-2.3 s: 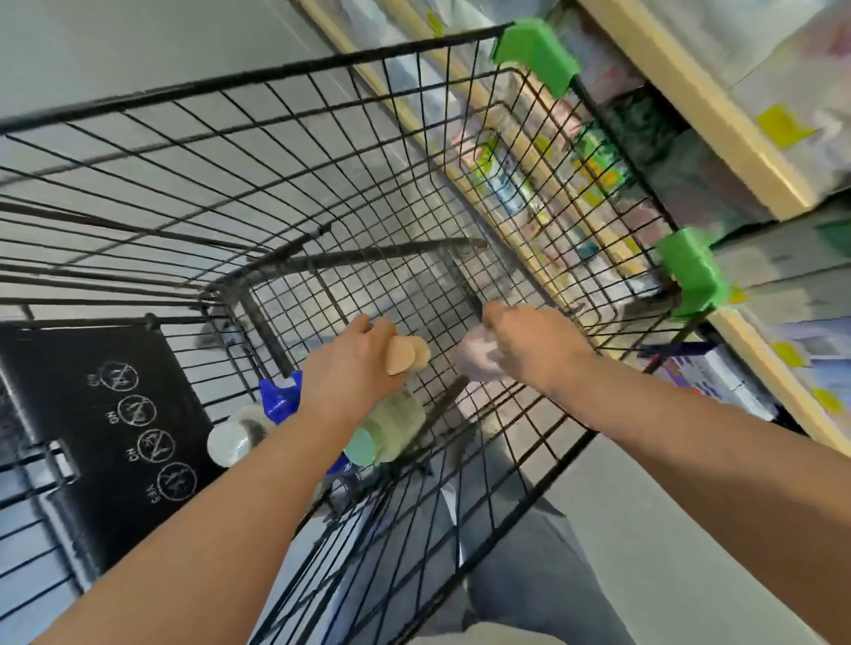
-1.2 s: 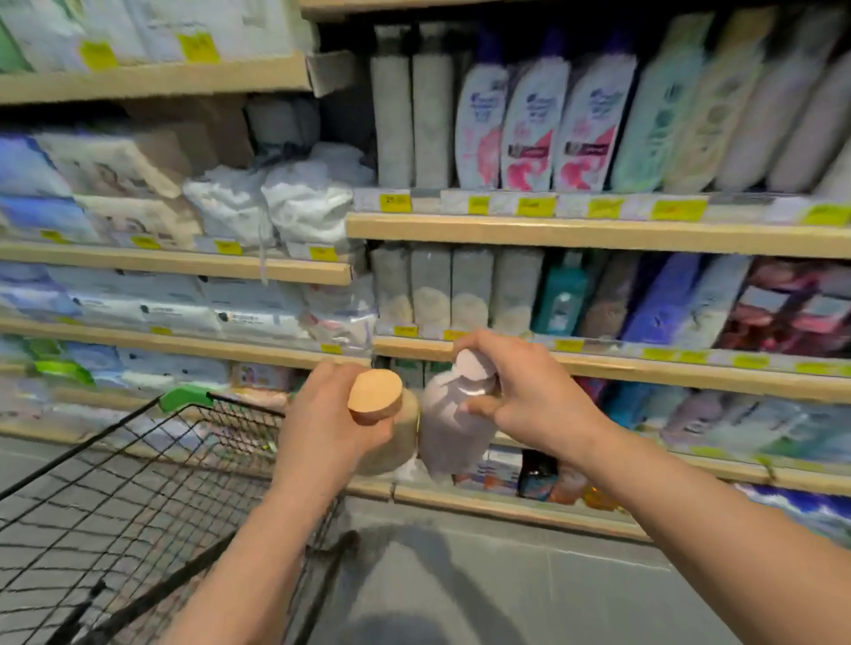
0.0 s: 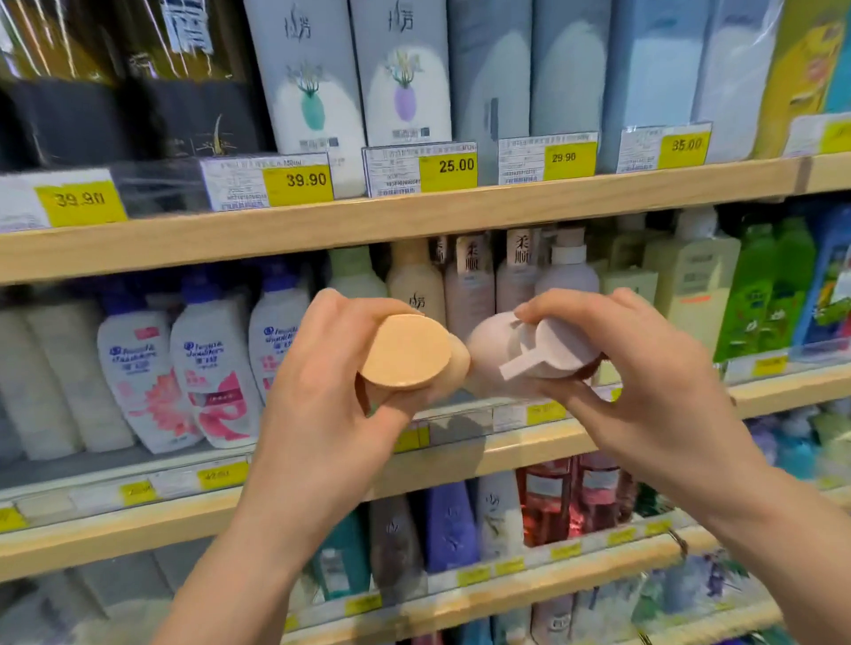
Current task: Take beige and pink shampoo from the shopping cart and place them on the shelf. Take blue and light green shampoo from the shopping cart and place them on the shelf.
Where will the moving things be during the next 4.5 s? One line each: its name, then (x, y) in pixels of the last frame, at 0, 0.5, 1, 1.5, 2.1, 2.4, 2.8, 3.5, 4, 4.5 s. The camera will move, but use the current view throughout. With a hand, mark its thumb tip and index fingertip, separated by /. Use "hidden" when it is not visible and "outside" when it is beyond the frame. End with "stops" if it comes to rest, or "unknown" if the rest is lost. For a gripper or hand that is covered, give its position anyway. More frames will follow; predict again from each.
beige shampoo bottle with orange cap: (425, 362) (458, 333) (445, 328) (427, 339) (428, 339) (427, 338) (430, 335) (430, 336) (439, 330) (439, 330)
pale pink pump bottle: (519, 354) (530, 314) (516, 312) (496, 324) (490, 324) (490, 325) (489, 323) (491, 320) (516, 314) (515, 335)
left hand: (433, 390)/(430, 325) (459, 343)/(461, 290) (446, 286)/(429, 250) (444, 347)/(421, 309) (441, 348)/(419, 329) (444, 356)/(423, 339) (448, 357)/(423, 330) (440, 356)/(431, 341) (442, 361)/(382, 325) (402, 613)/(389, 565)
right hand: (529, 368)/(511, 317) (534, 330)/(511, 289) (487, 286)/(482, 238) (478, 323)/(496, 305) (485, 326)/(484, 286) (504, 319)/(494, 289) (510, 323)/(511, 308) (511, 327)/(513, 308) (525, 355)/(496, 281) (444, 584)/(411, 521)

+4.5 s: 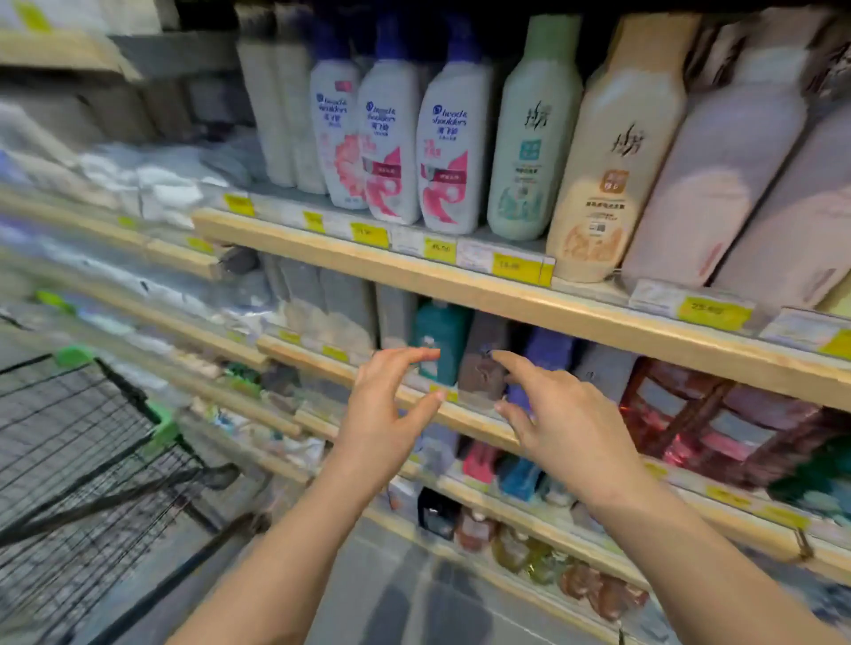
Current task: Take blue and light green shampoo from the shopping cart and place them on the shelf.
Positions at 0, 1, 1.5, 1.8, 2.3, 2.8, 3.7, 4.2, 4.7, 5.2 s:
light green shampoo bottle: hidden outside outside outside outside outside outside outside outside (149, 524)
white floral shampoo bottle with blue pump: hidden outside outside outside outside outside outside outside outside (32, 518)
left hand: (443, 387)/(447, 347) outside outside outside outside outside outside outside outside (51, 522)/(53, 437)
right hand: (487, 388)/(484, 329) outside outside outside outside outside outside outside outside (122, 521)/(103, 426)

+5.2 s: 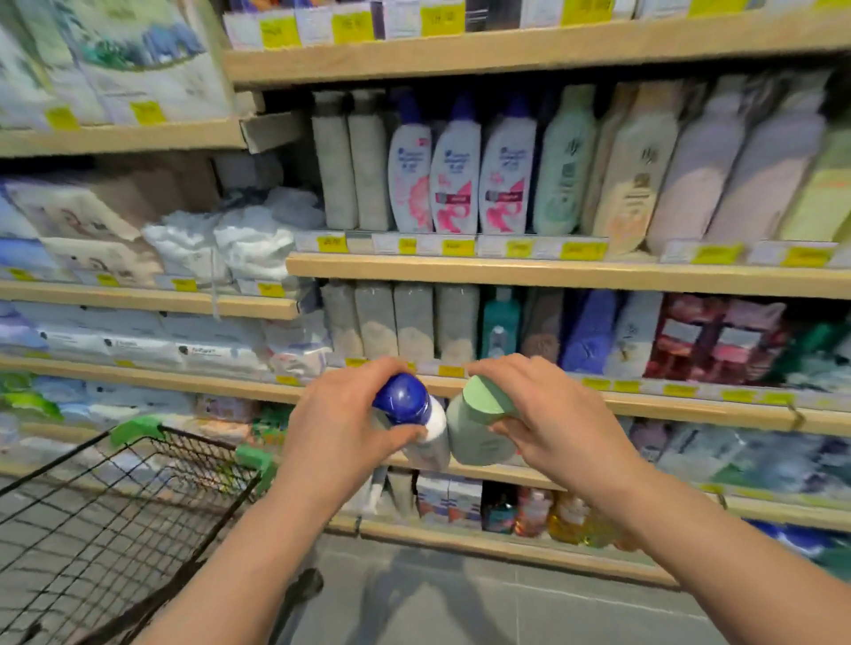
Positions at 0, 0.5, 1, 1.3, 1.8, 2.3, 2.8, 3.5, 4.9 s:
light green shampoo bottle: (481, 422) (591, 237) (574, 148) (569, 151) (571, 168) stops
white floral shampoo bottle with blue pump: (419, 426) (516, 229) (511, 147) (511, 158) (514, 172) (512, 186) (511, 188) (511, 193) (505, 186)
left hand: (426, 429)/(412, 372) (529, 228)/(522, 187) (518, 139)/(518, 105) (514, 150)/(518, 112) (533, 139)/(528, 103) (530, 147)/(516, 107) (521, 174)/(504, 122) (521, 176)/(530, 116) (515, 220)/(517, 159)
right hand: (479, 413)/(454, 352) (611, 254)/(605, 196) (586, 144)/(586, 105) (585, 145)/(582, 104) (575, 132)/(569, 87) (558, 146)/(573, 72) (569, 151)/(550, 88) (586, 166)/(551, 102) (576, 236)/(568, 184)

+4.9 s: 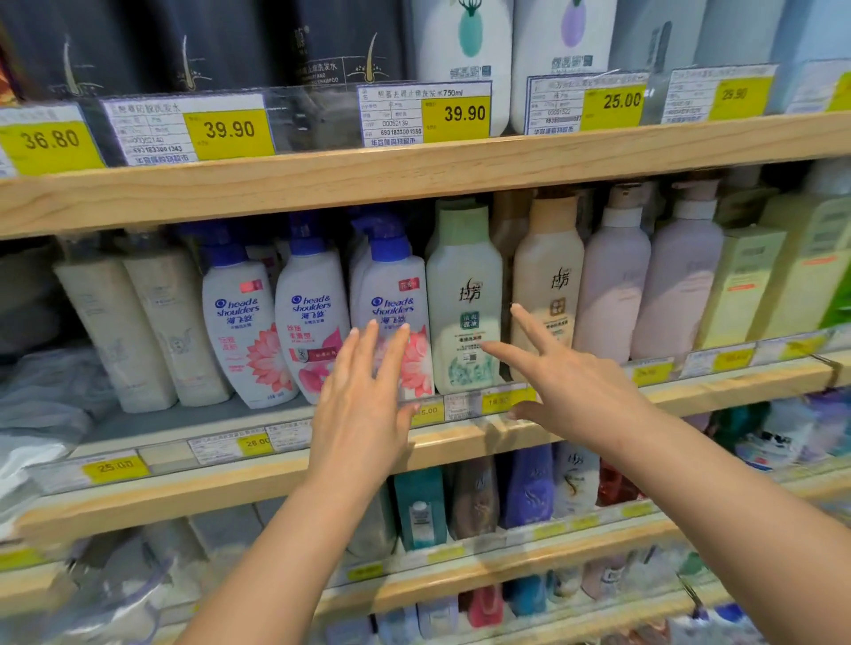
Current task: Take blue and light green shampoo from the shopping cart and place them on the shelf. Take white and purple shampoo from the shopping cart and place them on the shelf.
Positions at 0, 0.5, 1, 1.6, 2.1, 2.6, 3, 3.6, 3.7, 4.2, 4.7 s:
left hand: (415, 393)/(399, 311) (565, 606)/(524, 498) outside unknown
right hand: (505, 405)/(475, 333) (711, 618)/(654, 510) outside unknown

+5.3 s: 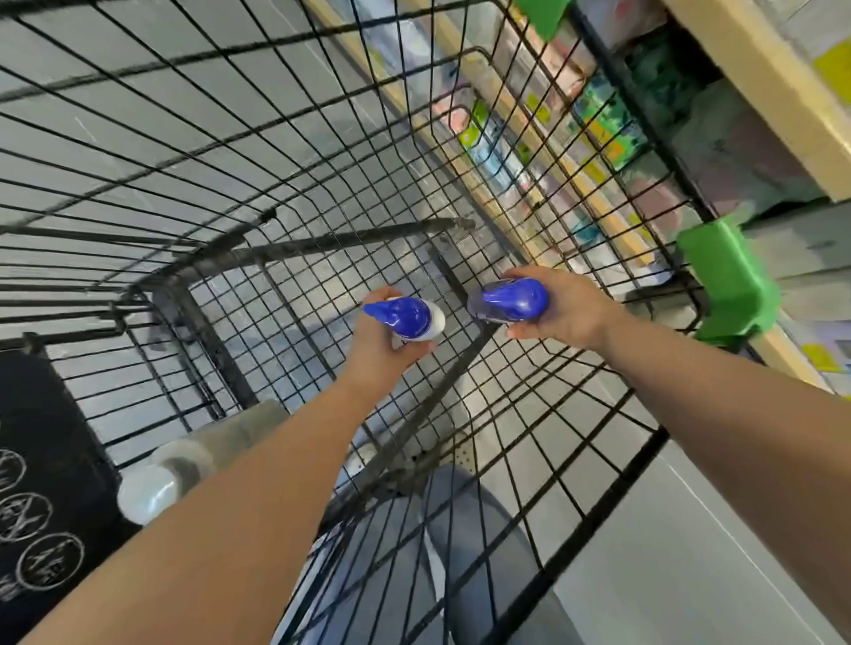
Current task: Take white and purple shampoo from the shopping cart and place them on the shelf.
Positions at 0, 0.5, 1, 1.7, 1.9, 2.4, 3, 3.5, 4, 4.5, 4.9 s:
white floral shampoo bottle with blue pump: (416, 321) (404, 308) (338, 346) (375, 616) outside hidden hidden hidden hidden hidden hidden
purple shampoo bottle with blue pump: (505, 301) (493, 300) (491, 323) (694, 582) outside outside hidden hidden hidden hidden hidden
left hand: (435, 343)/(402, 293) (428, 325)/(409, 293) (346, 327)/(336, 307) (359, 535)/(421, 505) outside unknown
right hand: (509, 337)/(497, 279) (493, 310)/(486, 282) (488, 340)/(498, 289) outside/(765, 483) (837, 516)/(681, 519) unknown

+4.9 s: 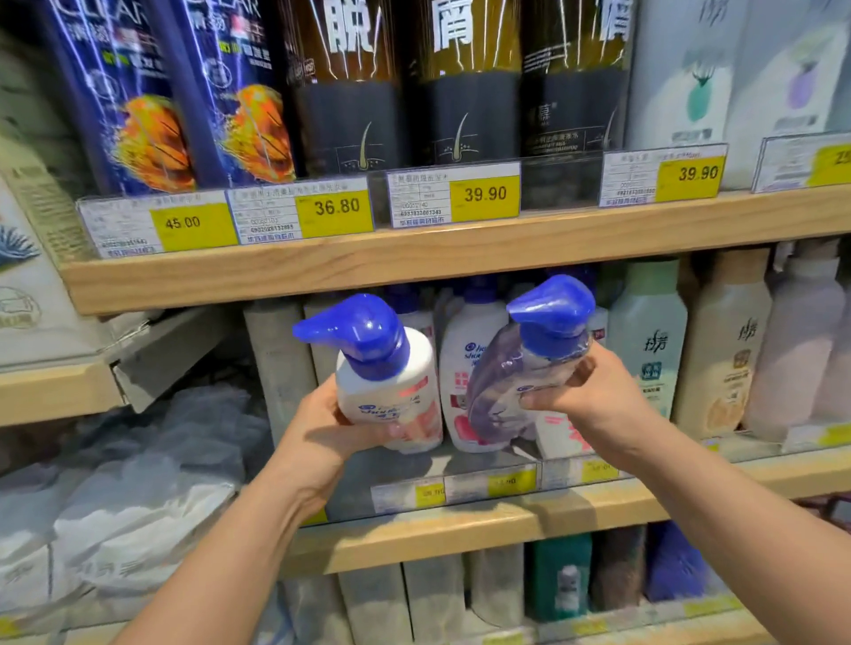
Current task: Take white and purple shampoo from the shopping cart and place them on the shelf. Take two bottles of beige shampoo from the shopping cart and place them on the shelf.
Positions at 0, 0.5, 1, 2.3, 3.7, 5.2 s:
white floral shampoo bottle with blue pump: (388, 386) (412, 407) (419, 396) (426, 391) (428, 388) hidden
purple shampoo bottle with blue pump: (521, 372) (497, 394) (494, 388) (498, 385) (501, 381) hidden
left hand: (407, 446)/(398, 379) (418, 439)/(412, 407) (423, 427)/(414, 396) (423, 433)/(409, 391) (428, 463)/(407, 406) unknown
right hand: (518, 416)/(520, 352) (489, 414)/(498, 370) (482, 388)/(493, 365) (510, 392)/(475, 319) (564, 472)/(540, 396) unknown

